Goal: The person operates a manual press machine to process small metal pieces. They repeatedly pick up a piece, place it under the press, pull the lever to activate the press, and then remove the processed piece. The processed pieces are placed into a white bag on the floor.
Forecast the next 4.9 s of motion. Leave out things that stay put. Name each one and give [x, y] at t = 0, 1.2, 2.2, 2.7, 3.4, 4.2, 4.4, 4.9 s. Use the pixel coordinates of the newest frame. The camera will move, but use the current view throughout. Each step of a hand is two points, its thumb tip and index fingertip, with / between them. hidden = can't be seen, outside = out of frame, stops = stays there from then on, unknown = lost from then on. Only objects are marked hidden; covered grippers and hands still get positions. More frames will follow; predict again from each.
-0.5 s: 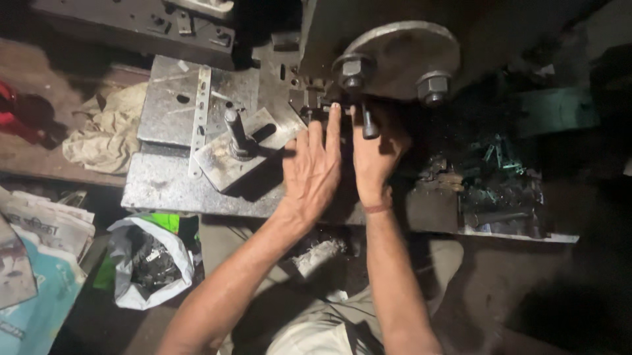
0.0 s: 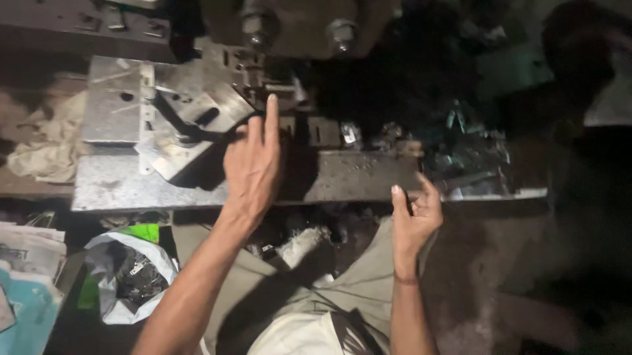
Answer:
small flat metal strip: hidden [369, 146] [320, 200] [300, 99] [299, 98] [327, 147] [311, 116] [293, 93]
left hand: [270, 142]/[270, 96] [290, 195]/[290, 178] [306, 194]/[301, 178] [299, 191]/[286, 160] [291, 189]/[281, 162] [293, 184]/[284, 159] [295, 185]/[287, 161] [277, 153]/[271, 117]
right hand: [395, 187]/[415, 173] [380, 153]/[377, 157] [326, 212]/[324, 196] [317, 114]/[320, 125] [326, 112]/[333, 126] [343, 146]/[338, 140] [336, 124]/[342, 119] [326, 101]/[341, 90]

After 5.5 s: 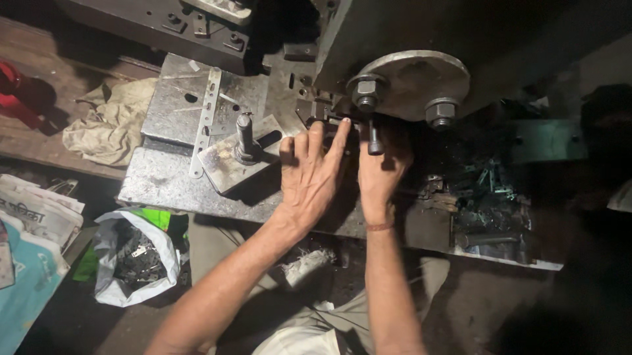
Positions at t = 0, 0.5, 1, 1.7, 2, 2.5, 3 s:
small flat metal strip: hidden hidden [392, 184] [414, 220] [383, 241] [386, 186] [378, 137]
left hand: [331, 155]/[342, 119] [320, 190]/[339, 159] [249, 247]/[252, 224] [271, 251]/[268, 227] [361, 234]/[363, 225] [326, 211]/[326, 187] [319, 209]/[320, 193]
right hand: [366, 132]/[371, 132] [417, 213]/[429, 204] [385, 196]/[392, 187] [421, 217]/[424, 214] [386, 243]/[389, 230] [382, 206]/[388, 187] [371, 144]/[378, 145]

